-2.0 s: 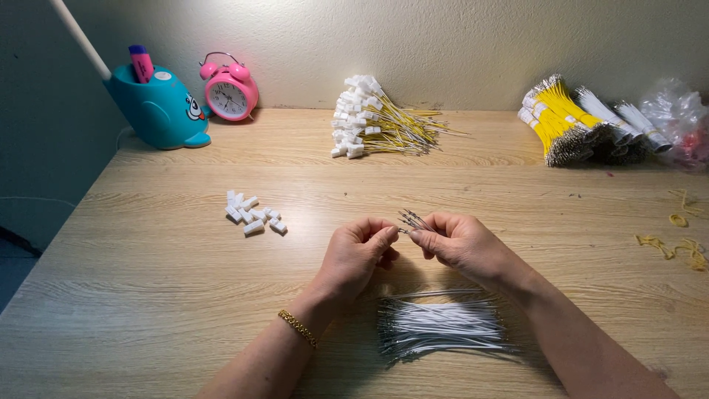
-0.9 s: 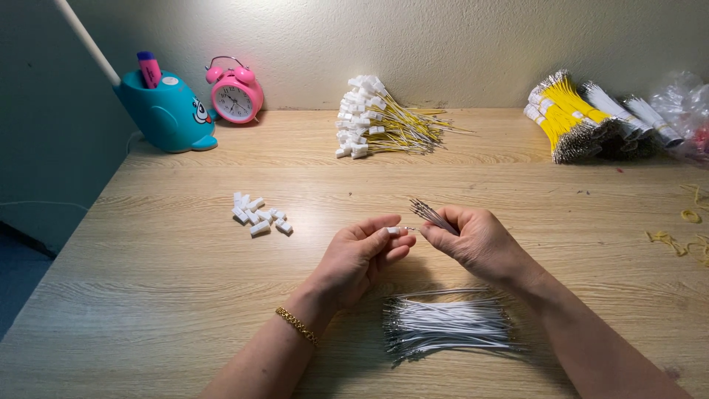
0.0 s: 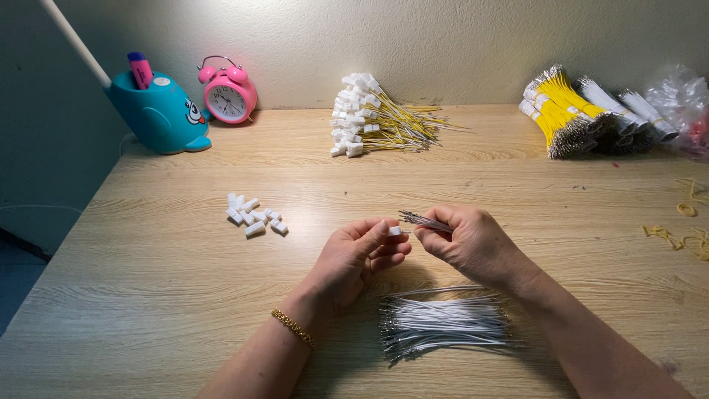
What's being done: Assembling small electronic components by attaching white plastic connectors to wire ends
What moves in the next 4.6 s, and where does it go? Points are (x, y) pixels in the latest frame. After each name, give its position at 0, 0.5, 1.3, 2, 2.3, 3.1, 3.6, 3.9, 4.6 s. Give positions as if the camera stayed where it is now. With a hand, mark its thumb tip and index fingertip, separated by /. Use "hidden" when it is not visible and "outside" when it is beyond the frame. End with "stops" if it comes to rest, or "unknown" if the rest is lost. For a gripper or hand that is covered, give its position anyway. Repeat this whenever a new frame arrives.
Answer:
bunch of white wires with metal tips: (427, 223) (416, 227) (429, 205) (439, 196) (499, 159) (407, 221) (428, 213) (435, 211) (424, 221)
white plastic connector: (394, 231) (398, 233) (371, 272) stops
white plastic connector: (279, 226) (279, 226) hidden hidden hidden hidden (396, 225) (388, 222) (393, 227)
left hand: (385, 222)/(396, 222) (393, 225)/(396, 226) (285, 228)/(282, 228) (405, 257)/(404, 259) (390, 252)/(387, 249) (394, 221)/(399, 219) (394, 224)/(395, 215) (388, 226)/(388, 213) (393, 232)/(393, 216)
right hand: (421, 233)/(420, 232) (412, 238)/(408, 237) (427, 212)/(423, 216) (430, 202)/(428, 213) (480, 163)/(473, 165) (418, 220)/(413, 232) (418, 224)/(418, 226) (425, 224)/(423, 222) (420, 229)/(419, 227)

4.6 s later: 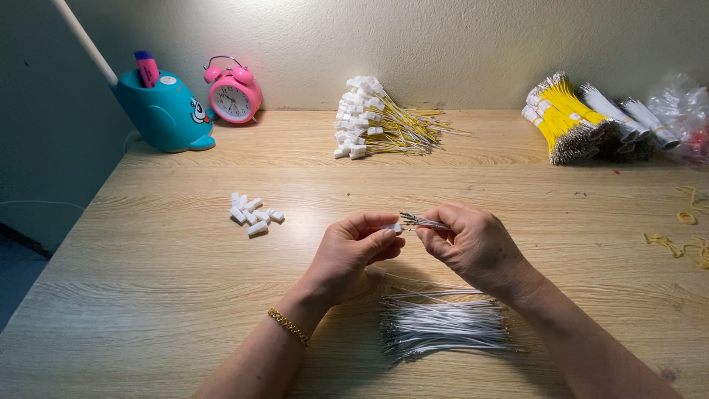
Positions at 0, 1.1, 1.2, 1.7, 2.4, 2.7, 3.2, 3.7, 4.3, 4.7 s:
bunch of white wires with metal tips: (425, 223) (428, 223) (426, 224) (421, 229) (416, 231) (412, 230) (422, 217) (416, 215) (412, 226) (424, 222)
white plastic connector: (394, 228) (393, 228) (394, 229) (400, 232) (399, 232) (388, 233) (388, 254) stops
left hand: (395, 233)/(394, 217) (385, 225)/(394, 218) (386, 225)/(395, 218) (391, 227)/(397, 224) (394, 227)/(398, 223) (376, 221)/(381, 210) (285, 221)/(286, 221) (277, 222)/(275, 218) (392, 224)/(398, 217) (388, 223)/(396, 222)
right hand: (421, 230)/(420, 228) (429, 232)/(425, 227) (426, 232)/(422, 227) (424, 238)/(419, 234) (416, 239)/(413, 233) (411, 237)/(408, 238) (419, 226)/(418, 238) (420, 223)/(414, 233) (415, 230)/(412, 236) (405, 231)/(410, 237)

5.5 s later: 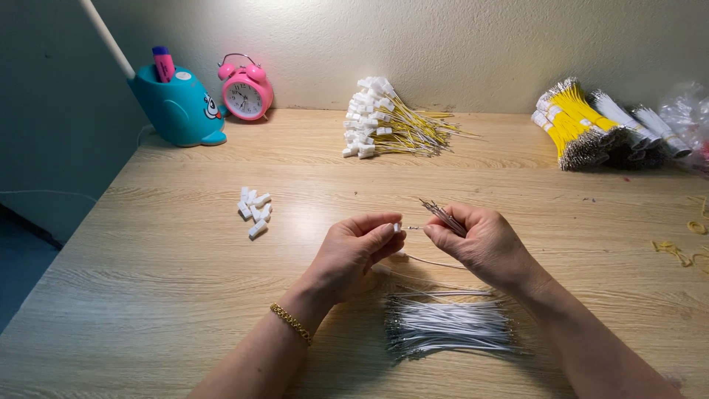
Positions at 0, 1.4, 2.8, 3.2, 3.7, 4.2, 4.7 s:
bunch of white wires with metal tips: (444, 217) (421, 229) (421, 223) (429, 215) (434, 206) (437, 220) (435, 226)
left hand: (393, 227)/(399, 216) (379, 224)/(378, 201) (403, 231)/(404, 230) (403, 229)/(403, 230) (402, 234)/(403, 235) (384, 221)/(394, 214) (379, 215)/(385, 206)
right hand: (428, 233)/(427, 231) (420, 234)/(414, 236) (418, 232)/(420, 243) (419, 223)/(418, 233) (422, 217)/(422, 231) (421, 229)/(425, 236) (421, 238)/(426, 248)

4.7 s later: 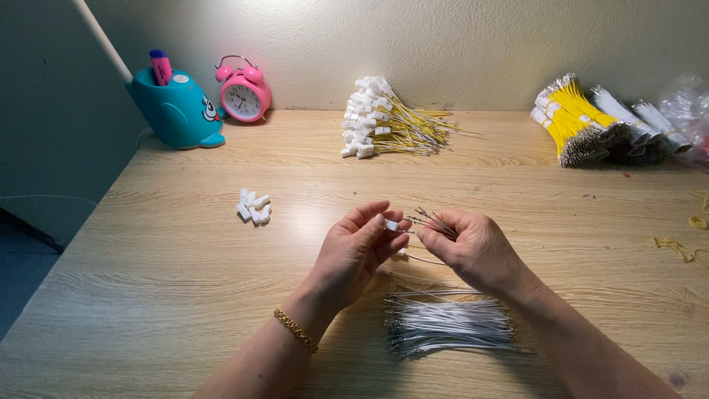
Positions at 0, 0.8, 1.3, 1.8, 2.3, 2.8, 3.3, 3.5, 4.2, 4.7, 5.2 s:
bunch of white wires with metal tips: (438, 225) (429, 226) (428, 223) (420, 229) (430, 211) (416, 229) (432, 221) (438, 218) (442, 215) (438, 219) (433, 223)
white plastic connector: (391, 225) (403, 230) (399, 231) (396, 237) stops
white plastic connector: hidden hidden hidden hidden hidden hidden hidden (388, 223) (397, 227) (400, 230) (402, 232)
left hand: (381, 215)/(387, 206) (396, 225)/(399, 214) (399, 222)/(399, 213) (294, 206)/(282, 197) (306, 210)/(311, 202) (405, 227)/(408, 219) (403, 230)/(406, 220) (396, 231)/(395, 208) (398, 232)/(404, 214) (400, 235)/(406, 215) (399, 234)/(400, 225)
right hand: (424, 238)/(429, 247) (422, 233)/(419, 241) (416, 231)/(415, 240) (419, 237)/(415, 245) (423, 218)/(416, 231) (415, 232)/(421, 249) (420, 232)/(418, 236) (425, 230)/(421, 232) (426, 228)/(422, 225) (428, 230)/(424, 230) (426, 234)/(419, 235)

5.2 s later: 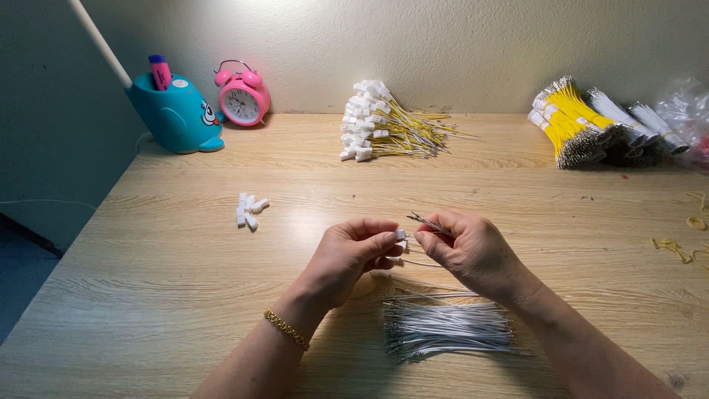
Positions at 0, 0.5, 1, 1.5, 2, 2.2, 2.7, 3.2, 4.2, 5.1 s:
bunch of white wires with metal tips: (431, 225) (429, 226) (421, 230) (426, 216) (416, 224) (416, 233) (431, 223) (438, 221) (434, 223) (421, 231)
left hand: (397, 237)/(398, 227) (399, 235)/(399, 227) (395, 233)/(394, 224) (267, 215)/(248, 207) (364, 222)/(364, 206) (400, 233)/(402, 225) (403, 230)/(402, 228) (394, 231)/(400, 219) (396, 239)/(399, 228) (405, 242)/(405, 229)
right hand: (424, 237)/(417, 238) (419, 234)/(415, 233) (414, 238)/(410, 239) (423, 222)/(415, 232) (422, 230)/(420, 237) (419, 236)/(419, 243) (416, 233)/(416, 236) (425, 235)/(421, 236) (426, 236)/(423, 237) (417, 241)/(413, 242)

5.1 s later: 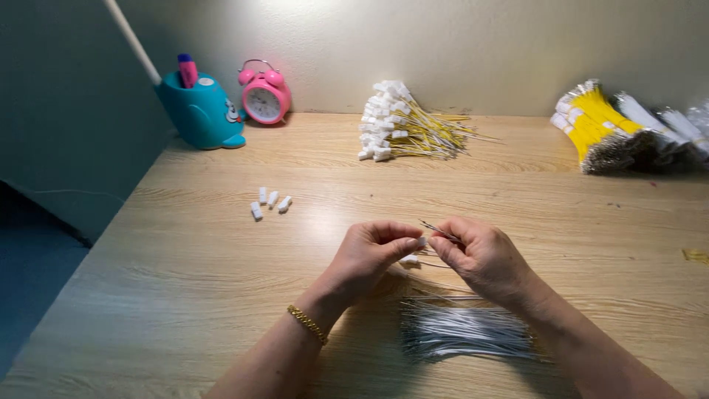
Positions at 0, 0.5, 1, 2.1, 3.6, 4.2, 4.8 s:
bunch of white wires with metal tips: (440, 232) (448, 225) (434, 231) (458, 220) (445, 230) (441, 226) (445, 217)
white plastic connector: (421, 242) (416, 234) (401, 244) stops
white plastic connector: (285, 204) (285, 204) hidden (416, 230) (421, 238) (414, 235) (415, 231)
left hand: (424, 242)/(424, 229) (394, 219)/(392, 200) (299, 206)/(294, 205) (413, 231)/(418, 224) (417, 232)/(422, 227) (312, 192)/(298, 178) (281, 202)/(280, 196)
right hand: (436, 241)/(431, 242) (438, 234)/(435, 240) (436, 238)/(426, 241) (443, 235)/(440, 234) (435, 238)/(431, 238) (440, 233)/(437, 245) (449, 228)/(446, 233)

